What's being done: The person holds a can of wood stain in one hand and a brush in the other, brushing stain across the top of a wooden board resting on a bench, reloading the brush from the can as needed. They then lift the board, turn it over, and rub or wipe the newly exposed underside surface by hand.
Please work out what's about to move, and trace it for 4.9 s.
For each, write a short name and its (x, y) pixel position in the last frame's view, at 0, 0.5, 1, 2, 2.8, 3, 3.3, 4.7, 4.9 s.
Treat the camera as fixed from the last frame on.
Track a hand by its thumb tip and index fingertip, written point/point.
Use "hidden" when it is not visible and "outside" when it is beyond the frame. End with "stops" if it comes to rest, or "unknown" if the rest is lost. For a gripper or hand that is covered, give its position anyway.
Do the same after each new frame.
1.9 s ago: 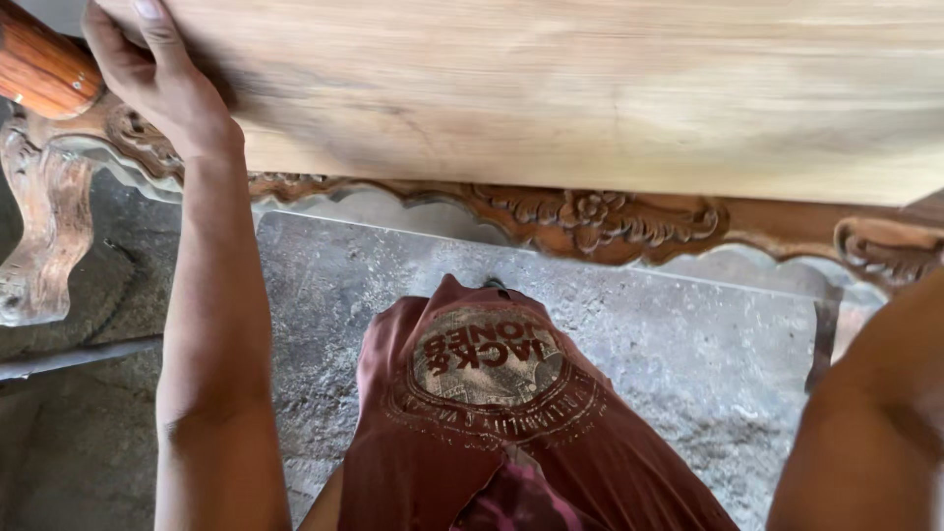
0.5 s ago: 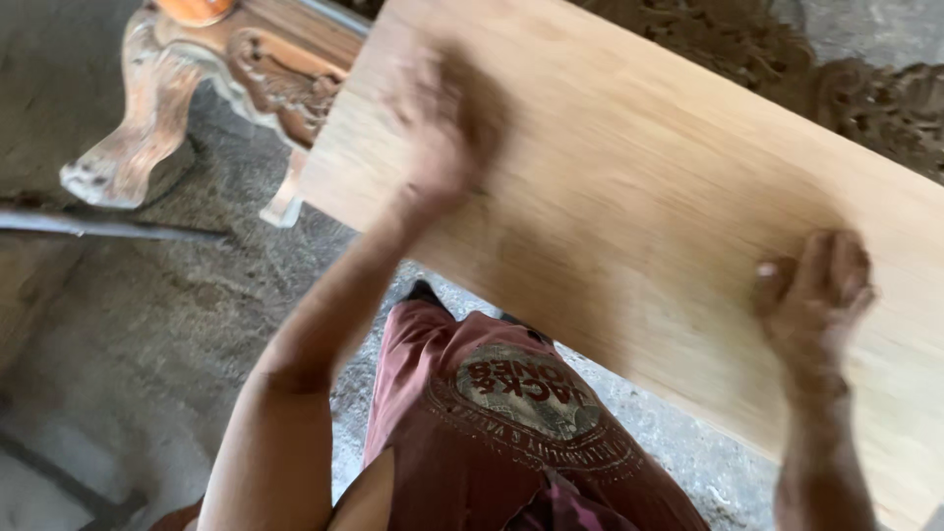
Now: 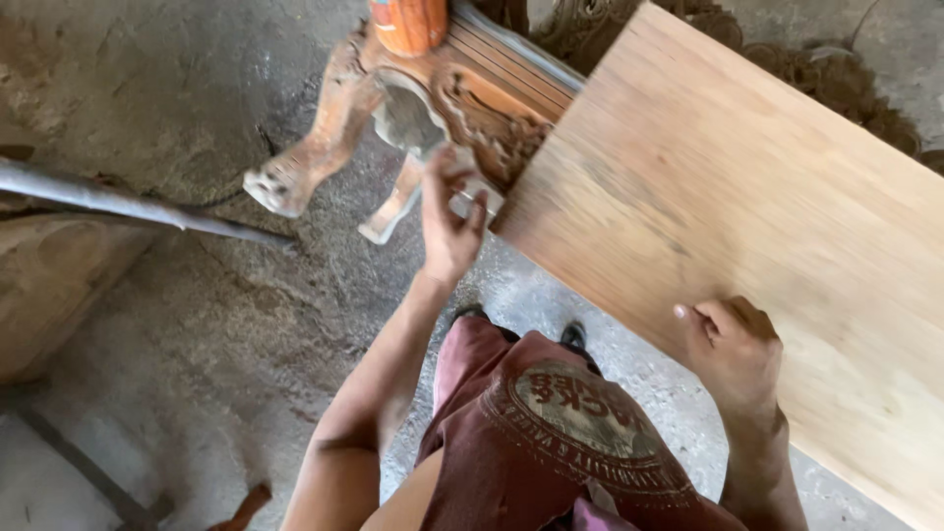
orange can of wood stain: (409, 21) (419, 1) (455, 38) (485, 195) (516, 177) (482, 164) (447, 175) (405, 194) (405, 195)
yellow-handled paintbrush: hidden outside (454, 49) (606, 238) (735, 258) (730, 197) (645, 226) (542, 287) (548, 264)
left hand: (480, 199)/(452, 153) (464, 26)/outside (490, 89)/(418, 7) (511, 246)/(449, 155) (521, 229)/(477, 135) (497, 214)/(447, 119) (474, 232)/(417, 146) (436, 253)/(372, 175) (434, 255)/(373, 176)
right hand: (681, 308)/(697, 314) (660, 394)/(662, 398) (625, 306)/(631, 300) (572, 241)/(591, 221) (716, 264)/(736, 260) (713, 178)/(724, 179) (623, 226)/(627, 228) (529, 292)/(526, 284) (544, 263)/(556, 258)

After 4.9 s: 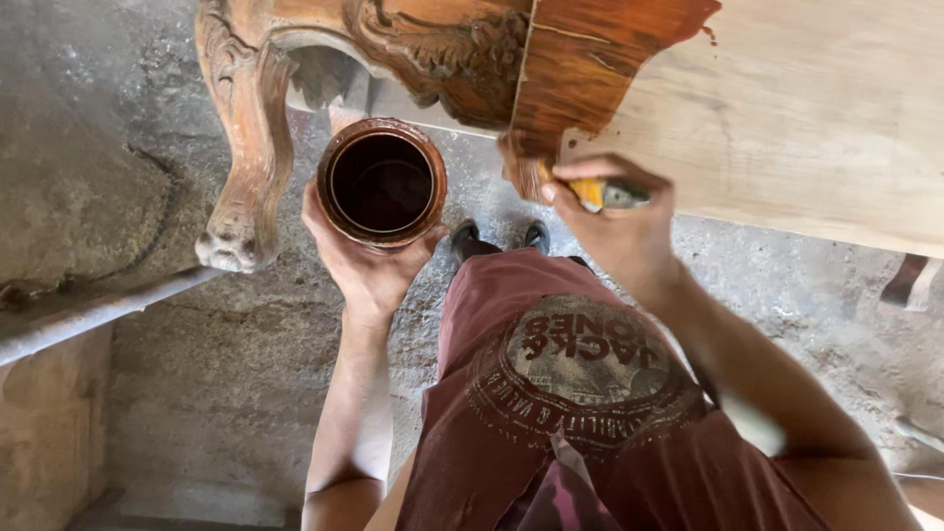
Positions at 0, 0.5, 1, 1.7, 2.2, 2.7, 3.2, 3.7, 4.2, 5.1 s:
orange can of wood stain: (381, 184) (372, 188) (375, 194) (401, 175) (410, 173) (385, 184) (362, 184) (375, 193) (370, 178) (533, 175)
yellow-handled paintbrush: (572, 183) (639, 200) outside outside outside outside outside (616, 95) (591, 216) (825, 282)
left hand: (444, 232)/(326, 176) (435, 236)/(318, 177) (435, 242)/(312, 177) (452, 218)/(340, 156) (462, 216)/(355, 155) (453, 222)/(332, 164) (433, 223)/(308, 173) (439, 235)/(323, 180) (432, 232)/(319, 167) (547, 210)/(476, 124)
right hand: (567, 183)/(579, 172) (597, 180)/(608, 179) outside outside unknown

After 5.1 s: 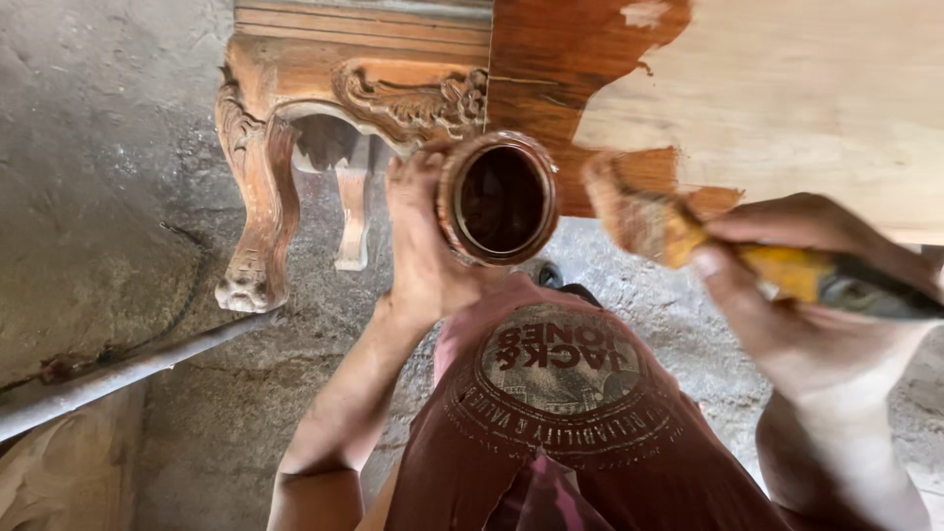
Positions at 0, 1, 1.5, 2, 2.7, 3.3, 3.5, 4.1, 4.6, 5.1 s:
rectangular wooden board: (737, 96) (737, 96) (737, 96) (737, 96) (737, 96) (737, 96) (737, 96) (737, 96) (737, 96) (746, 134)
orange can of wood stain: (493, 199) (580, 152) (550, 166) (470, 167) (424, 193) (454, 201) (482, 210) (715, 319) (801, 351) (856, 354)
yellow-handled paintbrush: (745, 258) (873, 212) (856, 243) outside (683, 129) (684, 179) (735, 201) (736, 234) outside (869, 250)
left hand: (514, 230)/(434, 160) (602, 198)/(538, 105) (592, 227)/(505, 136) (522, 224)/(420, 146) (486, 247)/(366, 179) (498, 257)/(405, 171) (535, 267)/(439, 187) (765, 368)/(656, 293) (840, 400)/(759, 331) (883, 400)/(823, 328)
right hand: (710, 253)/(724, 233) (915, 208)/(858, 196) (896, 242)/(873, 238) outside/(937, 201) (684, 128)/(670, 126) (681, 174)/(691, 174) (739, 209)/(740, 207) (748, 242)/(767, 220) outside (899, 214)/(899, 224)

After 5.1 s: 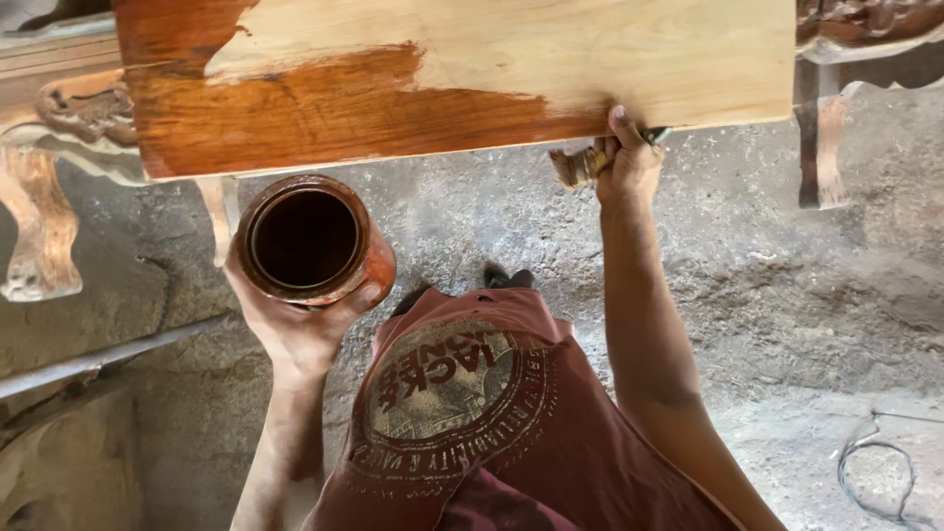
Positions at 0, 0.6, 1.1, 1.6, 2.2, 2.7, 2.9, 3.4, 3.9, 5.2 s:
rectangular wooden board: (465, 66) (493, 27) stops
orange can of wood stain: (313, 243) (268, 232) (260, 149) (244, 116) (165, 100) (89, 151) (61, 155) (55, 174) (73, 170) (77, 207)
yellow-handled paintbrush: (605, 155) (717, 174) (444, 150) (256, 106) (441, 15) (530, 27) (240, 117) (273, 122) (267, 49) outside
left hand: (374, 284)/(257, 223) (338, 267)/(200, 224) (315, 181)/(189, 122) (293, 147)/(179, 76) (227, 135)/(94, 84) (160, 181)/(23, 158) (133, 180)/(13, 164) (123, 197)/(10, 187) (141, 194)/(23, 180) (138, 225)/(29, 210)
right hand: (615, 112)/(625, 122) (696, 178)/(698, 158) (438, 157)/(444, 135) (232, 104)/(246, 90) outside (537, 7)/(527, 29) (260, 117)/(267, 114) (281, 118)/(290, 122) (288, 50)/(299, 54) outside

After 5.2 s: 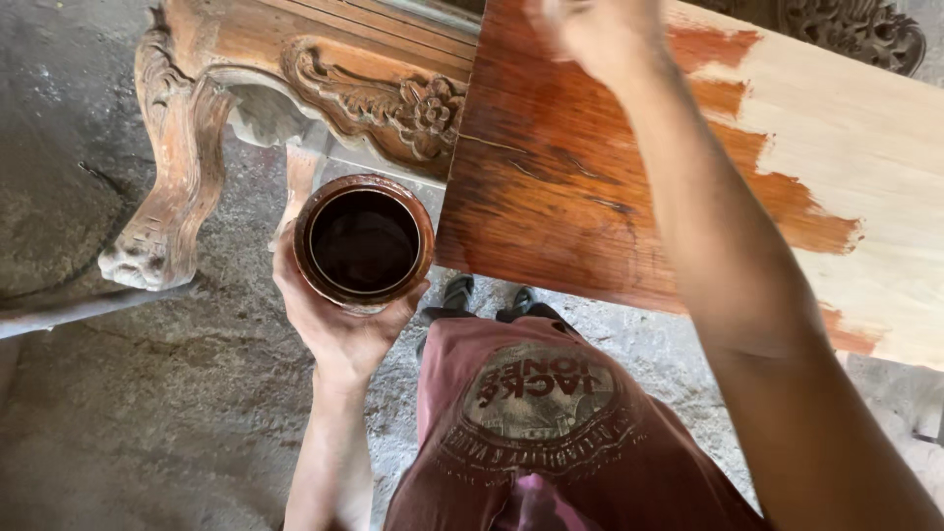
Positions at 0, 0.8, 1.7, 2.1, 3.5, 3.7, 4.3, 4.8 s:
orange can of wood stain: (363, 243) (370, 229) (374, 233) (375, 230) (614, 228) (660, 233) (747, 202) (702, 216)
yellow-handled paintbrush: (558, 18) (786, 1) outside hidden (878, 280) (783, 302) (915, 269) (779, 190)
left hand: (425, 288)/(303, 229) (434, 268)/(302, 214) (433, 269)/(306, 224) (438, 266)/(309, 218) (607, 259)/(587, 180) (654, 267)/(659, 185) (727, 250)/(754, 157) (691, 270)/(698, 177)
right hand: (564, 7)/(572, 9) outside outside outside (868, 272)/(877, 264) (755, 295)/(776, 285) (943, 259)/(934, 267) (774, 180)/(782, 180)

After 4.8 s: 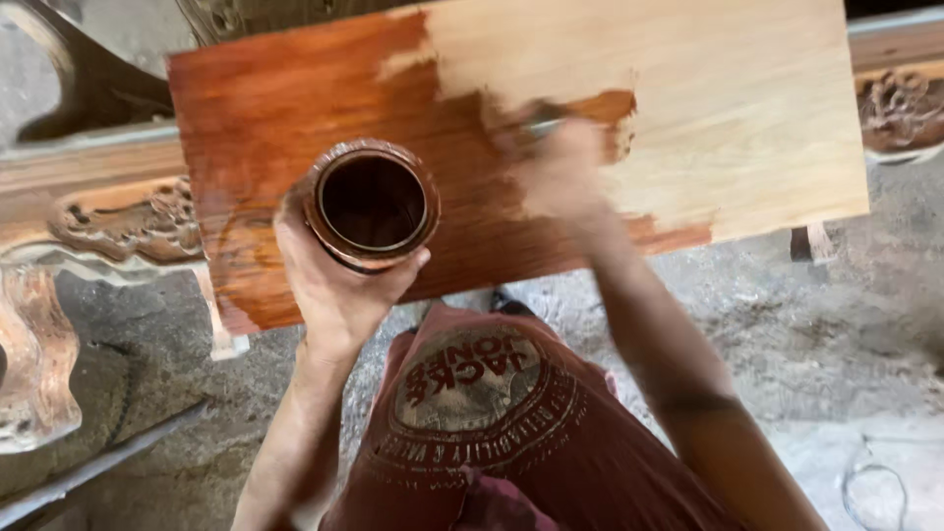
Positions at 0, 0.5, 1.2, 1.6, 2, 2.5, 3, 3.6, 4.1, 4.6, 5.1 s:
orange can of wood stain: (370, 205) (321, 236) (315, 220) (343, 211) (354, 205) (333, 220) (344, 221) (445, 238) (487, 235) (495, 218) (480, 174)
yellow-handled paintbrush: (531, 127) (620, 111) (622, 198) (512, 225) (577, 222) (550, 293) (573, 296) (647, 275) (575, 278) (522, 240) (693, 139)
left hand: (419, 249)/(310, 183) (385, 274)/(254, 219) (380, 263)/(253, 208) (393, 261)/(285, 191) (397, 255)/(295, 181) (384, 267)/(271, 197) (396, 278)/(287, 198) (482, 290)/(398, 192) (514, 256)/(458, 198) (522, 240)/(468, 176) (521, 208)/(431, 139)
right hand: (520, 121)/(528, 117) (616, 104)/(625, 109) (619, 210)/(596, 201) (535, 226)/(528, 231) (591, 223)/(579, 225) (542, 291)/(542, 291) (576, 295)/(561, 291) (619, 276)/(646, 263) (557, 275)/(567, 253) (514, 232)/(515, 225) (724, 117)/(718, 145)

